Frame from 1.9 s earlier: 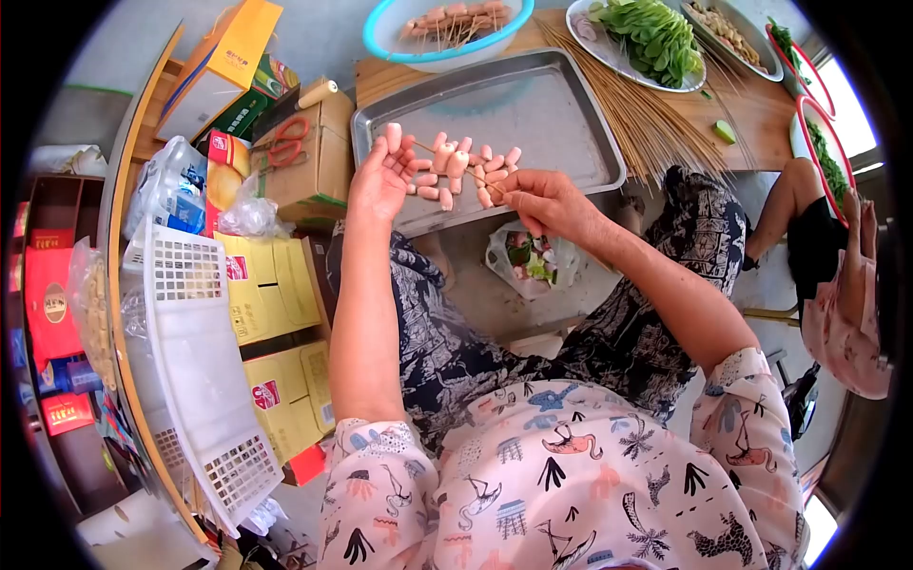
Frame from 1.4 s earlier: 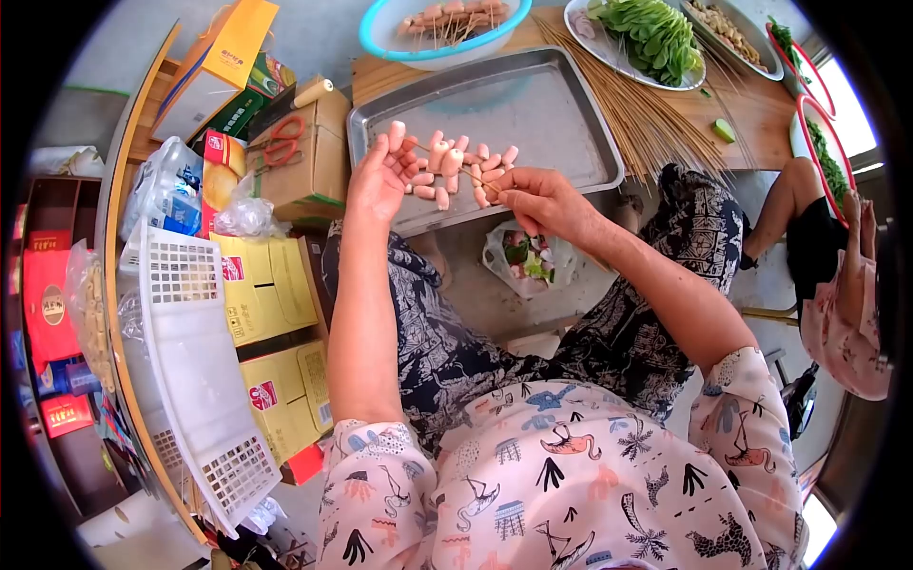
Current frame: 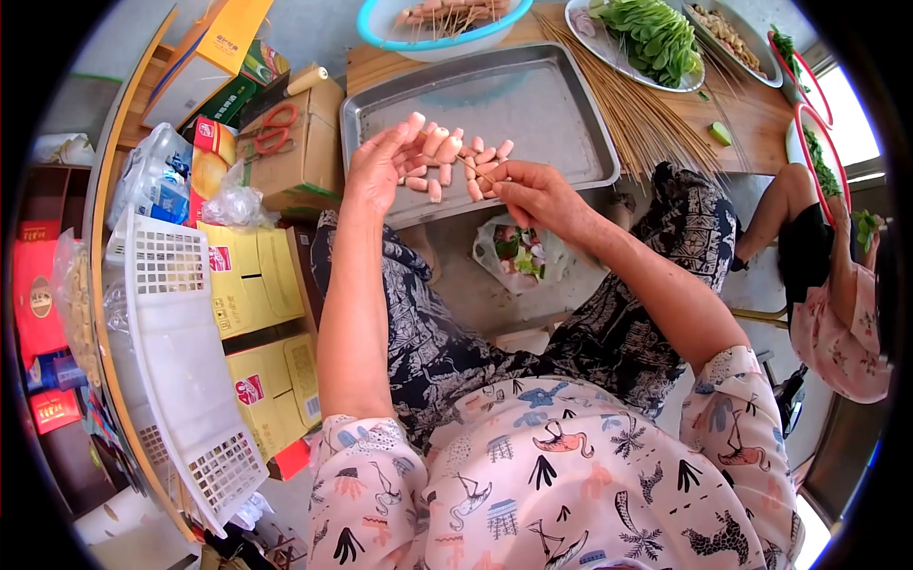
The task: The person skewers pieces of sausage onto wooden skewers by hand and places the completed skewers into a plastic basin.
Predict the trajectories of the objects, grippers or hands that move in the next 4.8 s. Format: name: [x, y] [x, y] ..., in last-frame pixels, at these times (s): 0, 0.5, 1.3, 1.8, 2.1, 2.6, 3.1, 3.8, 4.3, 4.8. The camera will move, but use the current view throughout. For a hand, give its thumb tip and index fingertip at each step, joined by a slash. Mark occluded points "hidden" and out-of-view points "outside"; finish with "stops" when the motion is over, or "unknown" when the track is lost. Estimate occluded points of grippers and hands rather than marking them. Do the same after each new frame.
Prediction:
wooden skewer with sausage pieces: [447, 150] [446, 145] [447, 150] [448, 149] [449, 148] [451, 150] [450, 152] [475, 132] [498, 131] [471, 154]
pink sausage piece: [414, 125] [414, 124] [413, 128] [420, 130] [416, 129] [419, 126] [418, 129] [449, 111] [472, 107] [441, 138]
pink sausage piece: hidden hidden hidden hidden hidden hidden hidden hidden [428, 167] [378, 129]
left hand: [403, 125]/[414, 127] [426, 127]/[433, 123] [427, 131]/[439, 132] [409, 126]/[427, 131] [433, 134]/[440, 130] [435, 135]/[439, 133] [426, 125]/[439, 135] [424, 152]/[429, 153] [445, 173]/[444, 167] [368, 131]/[376, 122]
right hand: [499, 187]/[491, 197] [493, 179]/[484, 189] [491, 183]/[481, 189] [492, 184]/[485, 192] [492, 183]/[482, 189] [490, 182]/[483, 188] [491, 180]/[482, 187] [510, 163]/[498, 170] [530, 160]/[516, 166] [514, 188]/[506, 197]

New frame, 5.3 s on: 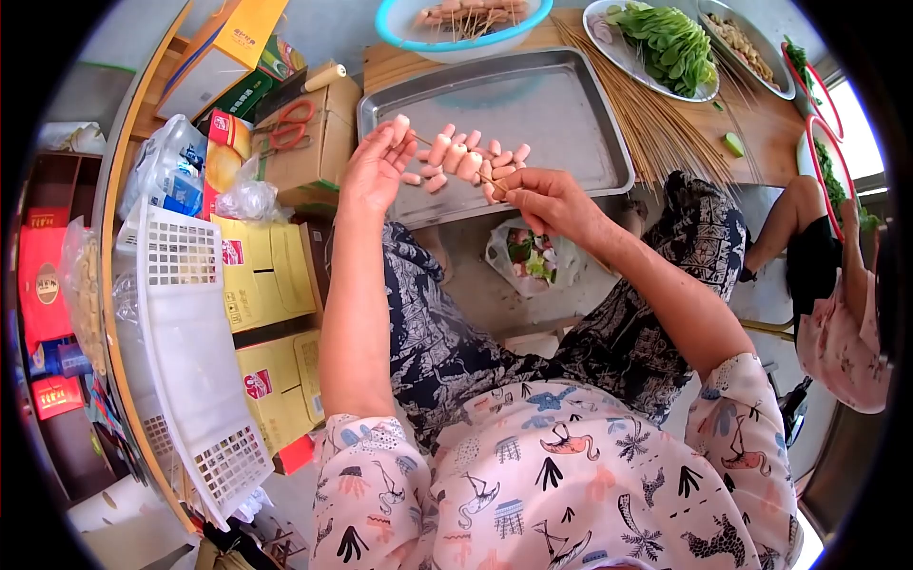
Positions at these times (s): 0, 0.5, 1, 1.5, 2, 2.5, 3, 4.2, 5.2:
wooden skewer with sausage pieces: [468, 167] [469, 165] [468, 166] [469, 163] [472, 156] [467, 157] [468, 156] [461, 147] [487, 74]
pink sausage piece: [438, 150] [438, 148] [438, 148] [438, 145] [442, 139] [437, 139] [438, 137] [435, 129] [540, 25]
pink sausage piece: [398, 130] [400, 128] [408, 131] [420, 133] [429, 131] [422, 130] [422, 129] [423, 120] [539, 13]
left hand: [387, 130]/[393, 124] [391, 131]/[390, 125] [399, 132]/[394, 125] [412, 132]/[407, 124] [432, 135]/[430, 127] [432, 137]/[425, 123] [445, 136]/[446, 129] [459, 141]/[455, 129] [569, 229]/[568, 217]
right hand: [511, 195]/[502, 205] [511, 194]/[502, 204] [510, 195]/[495, 201] [509, 193]/[499, 201] [509, 187]/[496, 194] [504, 186]/[494, 196] [506, 188]/[494, 194] [503, 179]/[490, 184] [569, 134]/[554, 120]

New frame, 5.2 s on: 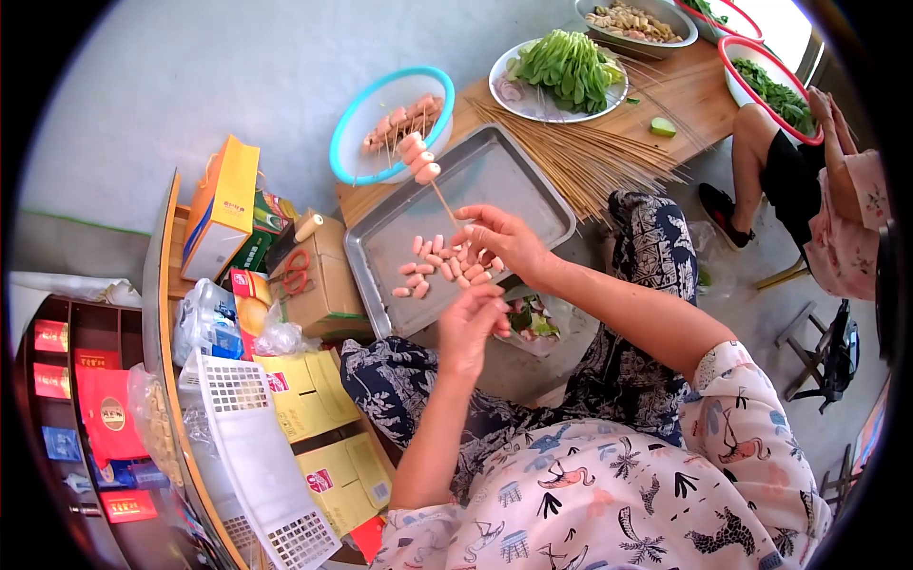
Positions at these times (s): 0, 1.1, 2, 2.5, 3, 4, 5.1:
wooden skewer with sausage pieces: [431, 180] [403, 130] [403, 130] [403, 130] [403, 130] [403, 130] hidden
thin wooden skewer: hidden hidden hidden hidden [587, 194] [479, 338] [490, 267]
left hand: [500, 302]/[499, 291] [359, 192]/[355, 190] [375, 291]/[372, 281] [382, 292]/[379, 284] [386, 291]/[383, 282] [406, 286]/[416, 278] [403, 290]/[401, 288]
right hand: [470, 229]/[459, 220] [482, 251]/[468, 253] [468, 359]/[458, 349] [568, 186]/[574, 186] [569, 181]/[573, 184] [531, 371]/[539, 375] [481, 266]/[476, 277]

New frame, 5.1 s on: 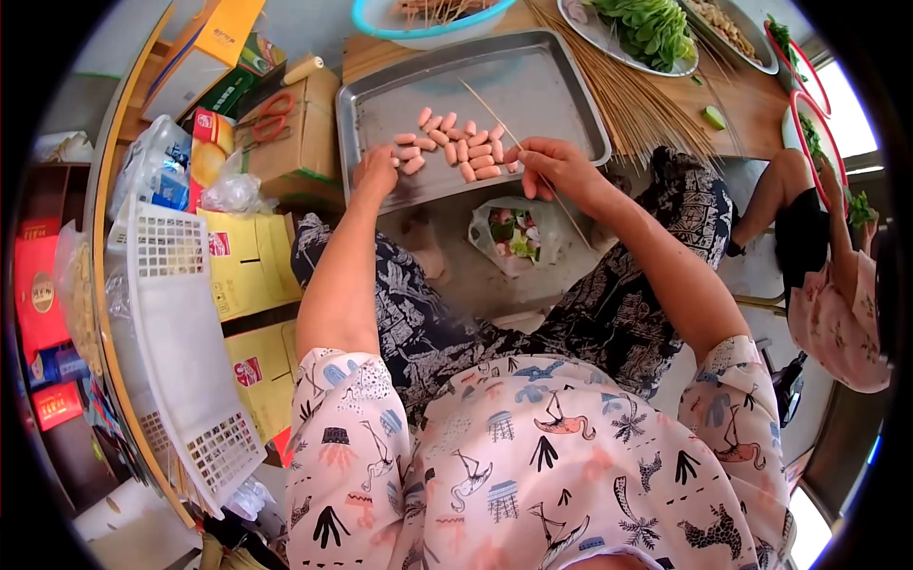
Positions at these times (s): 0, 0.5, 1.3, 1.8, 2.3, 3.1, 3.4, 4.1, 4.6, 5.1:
thin wooden skewer: [529, 157] [503, 159] [498, 178] [503, 183] [502, 184] [501, 184] [500, 184] [497, 180] [500, 179] [518, 156]
pink sausage piece: [387, 160] [389, 115] [381, 115] [392, 114] [396, 113] [396, 113] [397, 114] [405, 114] [430, 120] [482, 117]
left hand: [395, 162]/[392, 159] [381, 114]/[392, 112] [369, 115]/[386, 106] [380, 115]/[392, 114] [384, 114]/[396, 112] [383, 113]/[398, 110] [386, 114]/[399, 112] [391, 115]/[406, 111] [415, 120]/[430, 119] [417, 146]/[413, 150]
right hand: [521, 152]/[507, 163] [503, 161]/[489, 174] [490, 174]/[468, 179] [490, 172]/[471, 181] unknown

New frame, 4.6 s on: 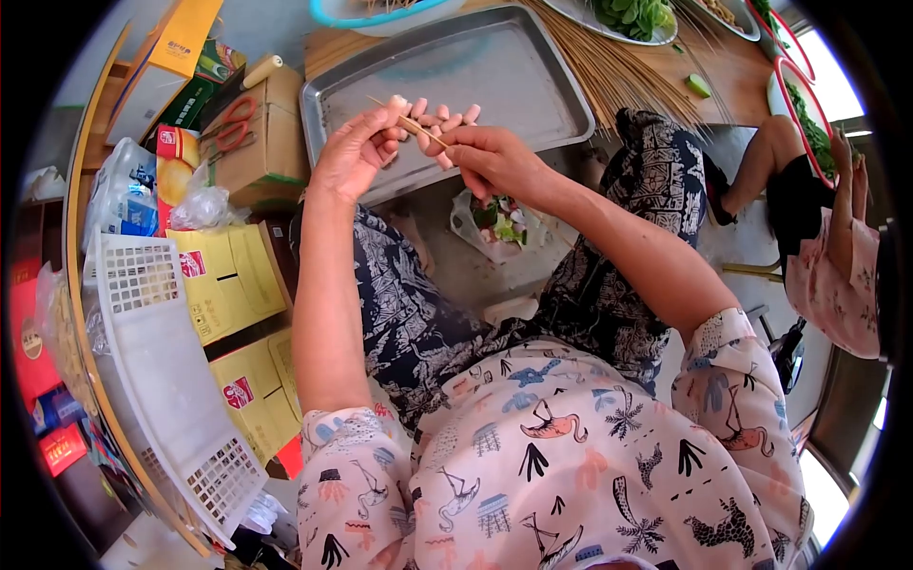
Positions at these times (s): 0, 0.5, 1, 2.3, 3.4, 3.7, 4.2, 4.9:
thin wooden skewer: [476, 165] [495, 139] [495, 145] [478, 165] [477, 167] [478, 167] [479, 168] [479, 157]
pink sausage piece: [395, 108] [452, 100] [449, 107] [431, 135] [432, 133] [430, 133] [431, 135] [431, 117]
pink sausage piece: hidden [380, 142] [376, 108] [360, 102] [359, 93] [367, 93] [369, 93] [401, 92]
left hand: [379, 110]/[396, 108] [386, 137]/[382, 142] [377, 108]/[383, 111] [353, 109]/[352, 96] [352, 101]/[343, 98] [359, 101]/[351, 97] [365, 101]/[354, 97] [394, 99]/[385, 96]
right hand: [452, 153]/[435, 161] [475, 123]/[459, 134] [479, 129]/[469, 145] [462, 154]/[447, 166] [461, 155]/[446, 166] [460, 151]/[446, 166] [460, 152]/[446, 165] [456, 136]/[444, 148]

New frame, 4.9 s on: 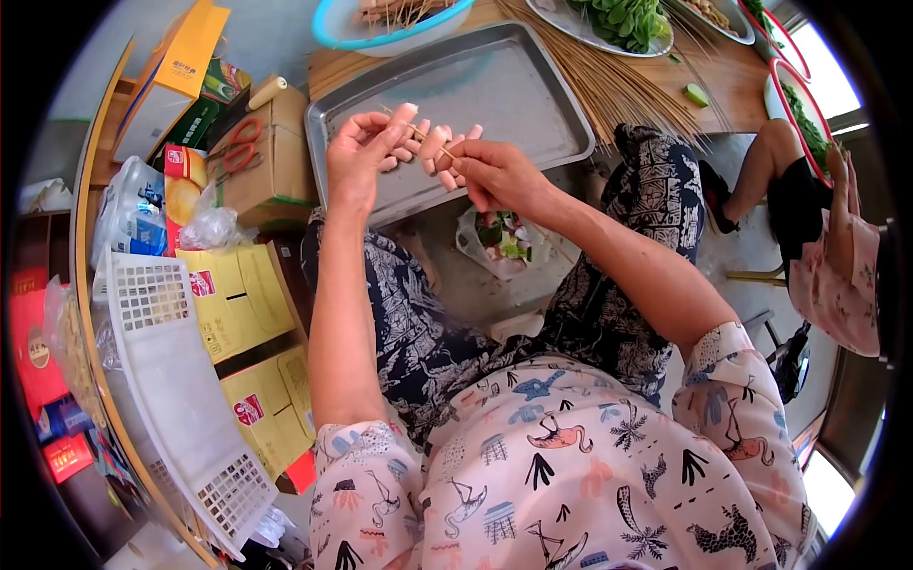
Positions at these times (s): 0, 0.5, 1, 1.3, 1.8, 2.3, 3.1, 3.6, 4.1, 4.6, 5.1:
thin wooden skewer: [481, 181] [490, 167] [519, 152] [521, 160] [487, 189] stops
pink sausage piece: [434, 142] [448, 129] [477, 105] [477, 111] [443, 158] [436, 159] stops
pink sausage piece: [404, 117] [435, 115] [466, 90] [467, 97] [426, 147] [420, 148] stops
pink sausage piece: hidden hidden [421, 156] [417, 143] [351, 124] [367, 123] [371, 122] [370, 122] stops
left hand: [397, 124]/[389, 121] [412, 128]/[410, 122] [426, 158]/[426, 153] [424, 141]/[421, 136] [340, 127]/[350, 113] [361, 128]/[358, 119] [365, 130]/[359, 122] [364, 128]/[360, 120] [363, 127]/[364, 117] [357, 125]/[368, 114] [349, 124]/[364, 122]
right hand: [458, 161]/[446, 173] [470, 148]/[456, 161] [496, 124]/[477, 133] [500, 128]/[481, 139] [471, 177]/[460, 191] [465, 179]/[455, 196] [463, 179]/[454, 194] [462, 180]/[451, 192] [463, 179]/[451, 189] [463, 178]/[455, 195] [462, 177]/[449, 190]

